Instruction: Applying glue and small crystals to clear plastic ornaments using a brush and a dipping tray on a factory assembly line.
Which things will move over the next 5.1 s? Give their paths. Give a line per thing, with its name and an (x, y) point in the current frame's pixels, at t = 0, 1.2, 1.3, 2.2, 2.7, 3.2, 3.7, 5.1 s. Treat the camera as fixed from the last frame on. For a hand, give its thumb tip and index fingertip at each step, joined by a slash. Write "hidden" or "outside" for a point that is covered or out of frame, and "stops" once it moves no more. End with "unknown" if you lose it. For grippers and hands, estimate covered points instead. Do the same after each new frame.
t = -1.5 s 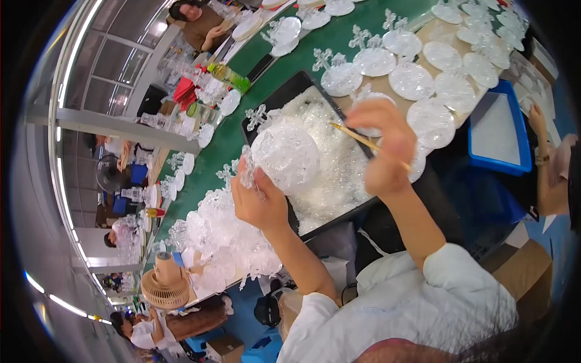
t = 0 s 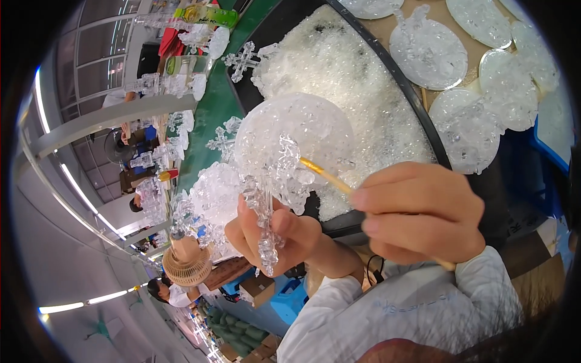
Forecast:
wooden glue brush: (374, 211) (388, 228) (387, 220) (381, 238) (378, 241) (379, 246) (366, 238) (372, 255)
left hand: (267, 219)/(238, 200) (276, 221)/(240, 203) (276, 222)/(239, 205) (274, 229)/(238, 212) (266, 231)/(217, 218) (263, 234)/(216, 222) (275, 238)/(234, 223) (217, 213)/(196, 207)
right hand: (369, 224)/(374, 216) (379, 232)/(403, 229) (377, 232)/(401, 228) (368, 245)/(381, 241) (374, 250)/(385, 248) (371, 259)/(388, 257) (369, 256)/(380, 251) (373, 265)/(383, 266)

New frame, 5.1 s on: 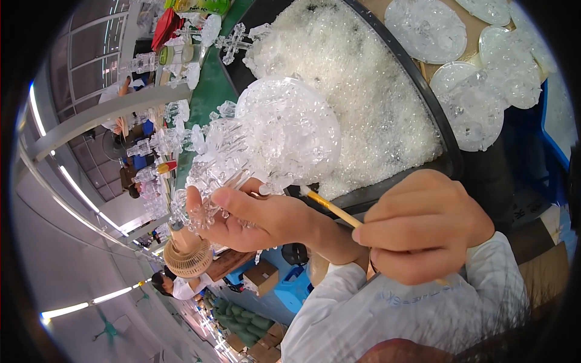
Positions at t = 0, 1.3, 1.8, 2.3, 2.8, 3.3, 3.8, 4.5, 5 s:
wooden glue brush: (374, 235) (385, 228) (395, 216) (391, 229) (400, 220) (436, 228) (398, 218) (421, 208) (397, 181)
clear cross ornament with round base: (266, 150) (258, 159) (257, 161) (260, 158) (260, 157) (254, 165) (256, 170) (265, 163) (279, 147)
left hand: (205, 194)/(186, 191) (210, 210)/(190, 206) (214, 222)/(188, 215) (210, 225)/(187, 218) (210, 223)/(187, 217) (247, 258)/(222, 261) (261, 262)/(233, 266) (273, 248)/(226, 252) (263, 128)/(240, 111)
right hand: (376, 246)/(387, 247) (380, 249)/(388, 248) (382, 238)/(401, 233) (382, 240)/(396, 235) (384, 242)/(400, 237) (436, 250)/(443, 241) (411, 242)/(435, 227) (429, 229)/(459, 223) (404, 182)/(406, 184)

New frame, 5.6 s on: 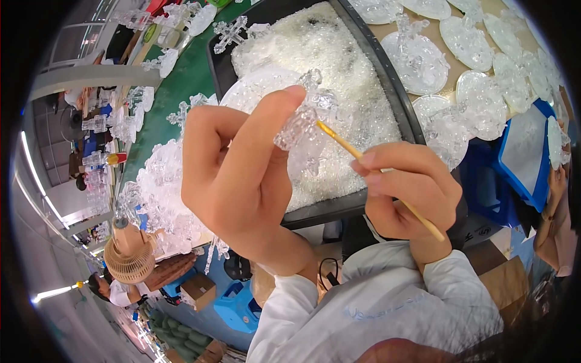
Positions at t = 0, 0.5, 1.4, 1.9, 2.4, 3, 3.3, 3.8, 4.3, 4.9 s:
wooden glue brush: (381, 174) (384, 183) outside outside outside (418, 174) (386, 183) (388, 181) (378, 187) (401, 202)
clear cross ornament with round base: (292, 123) (295, 124) (268, 99) (260, 110) (256, 116) (249, 129) (247, 132) (247, 134) (252, 140) (242, 142)
clear cross ornament with round base: hidden hidden outside outside (322, 40) (317, 43) stops
left hand: (288, 116)/(282, 87) (276, 149)/(282, 87) (264, 126)/(261, 90) (237, 122)/(210, 95) (219, 102)/(199, 94) (199, 142)/(189, 135) (213, 143)/(191, 139) (204, 157)/(192, 148) (198, 166)/(180, 155) (193, 169)/(170, 163)
right hand: (381, 176)/(378, 180) (378, 184)/(377, 187) outside outside outside (437, 172)/(436, 148) (373, 177)/(387, 172) (378, 180)/(382, 182) (373, 194)/(384, 185) (392, 203)/(407, 202)

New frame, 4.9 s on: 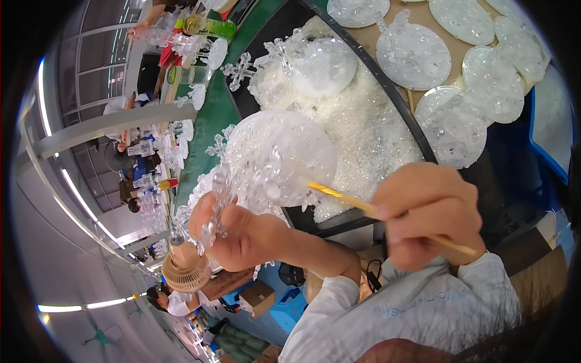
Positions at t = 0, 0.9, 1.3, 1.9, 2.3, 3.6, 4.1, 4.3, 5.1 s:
wooden glue brush: (390, 217) (411, 237) (504, 269) hidden hidden (261, 37) (272, 40) (265, 35) (314, 9)
clear cross ornament with round base: (263, 171) (246, 188) outside hidden hidden hidden hidden hidden hidden
clear cross ornament with round base: (257, 75) (257, 75) (257, 75) (257, 75) hidden (263, 71) (265, 61) (258, 61) (279, 47)
left hand: (220, 203)/(206, 196) (201, 230)/(186, 224) unknown
right hand: (385, 217)/(392, 218) (416, 242)/(422, 243) (511, 268)/(505, 271) unknown

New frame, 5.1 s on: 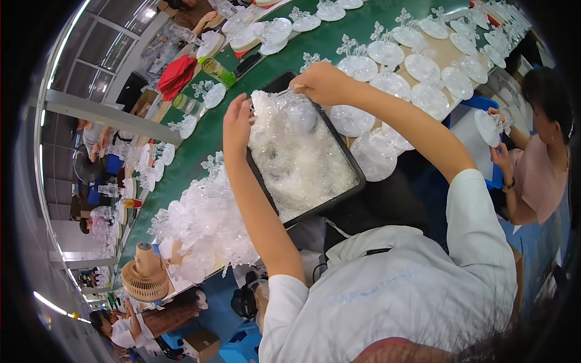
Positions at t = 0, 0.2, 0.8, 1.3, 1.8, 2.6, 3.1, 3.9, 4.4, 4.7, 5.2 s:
wooden glue brush: (299, 87) (306, 92) (327, 115) (308, 133) (306, 122) (342, 158) (340, 167) (330, 139) (332, 117) stops
clear cross ornament with round base: (300, 113) (298, 114) (266, 121) (256, 117) stops
clear cross ornament with round base: (271, 105) (280, 109) (295, 150) (303, 151) (285, 149) (285, 142) (288, 150) (273, 140) (283, 138) (283, 138) (277, 134)
left hand: (244, 101)/(246, 95) (265, 87)/(266, 84) (280, 110)/(279, 104) (253, 105)/(258, 98) (237, 158)/(267, 144) (208, 142)/(249, 114) (220, 157)/(250, 127) (219, 154)/(252, 135) (251, 171)/(263, 144) (246, 156)/(260, 132) (236, 147)/(245, 120)
right hand: (298, 92)/(296, 91) (306, 96)/(305, 95) (320, 126)/(313, 128) (313, 131)/(310, 129) (305, 138)/(311, 141) (312, 135)/(318, 144) (313, 149)/(319, 164) (305, 133)/(305, 122) (311, 125)/(309, 119) (317, 130)/(318, 128) (303, 127)/(296, 115)

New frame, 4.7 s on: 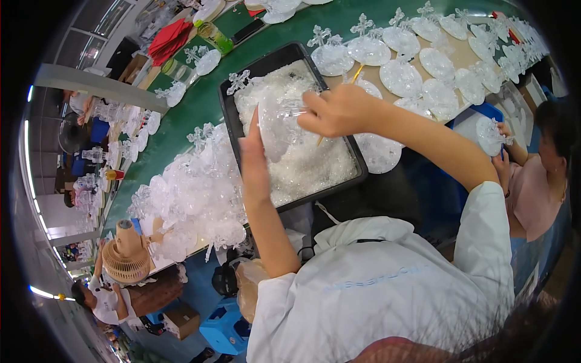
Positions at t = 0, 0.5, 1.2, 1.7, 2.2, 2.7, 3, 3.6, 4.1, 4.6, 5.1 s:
wooden glue brush: (341, 103) (337, 98) (328, 99) (324, 89) (310, 99) (330, 90) (316, 84) (310, 81) (307, 111) (299, 107) (298, 123)
clear cross ornament with round base: (281, 119) (273, 114) (274, 123) (279, 119) (259, 132) (282, 124) (261, 139) (256, 136) (269, 124) (261, 115) (262, 136)
left hand: (236, 135)/(255, 107) (225, 126)/(239, 92) (215, 120)/(224, 88) (210, 126)/(215, 89) (206, 136)/(205, 96) (198, 145)/(190, 102) (207, 142)/(202, 102) (196, 142)/(197, 101) (207, 157)/(190, 116) (209, 128)/(206, 91) (199, 139)/(195, 102)
right hand: (319, 112)/(322, 111) (303, 106)/(298, 92) (296, 111)/(290, 100) (295, 109)/(289, 102) (285, 112)/(279, 105) (284, 110)/(278, 99) (285, 119)/(283, 109) (282, 112)/(279, 103) (278, 107)/(277, 98) (283, 102)/(280, 96) (280, 111)/(280, 105)

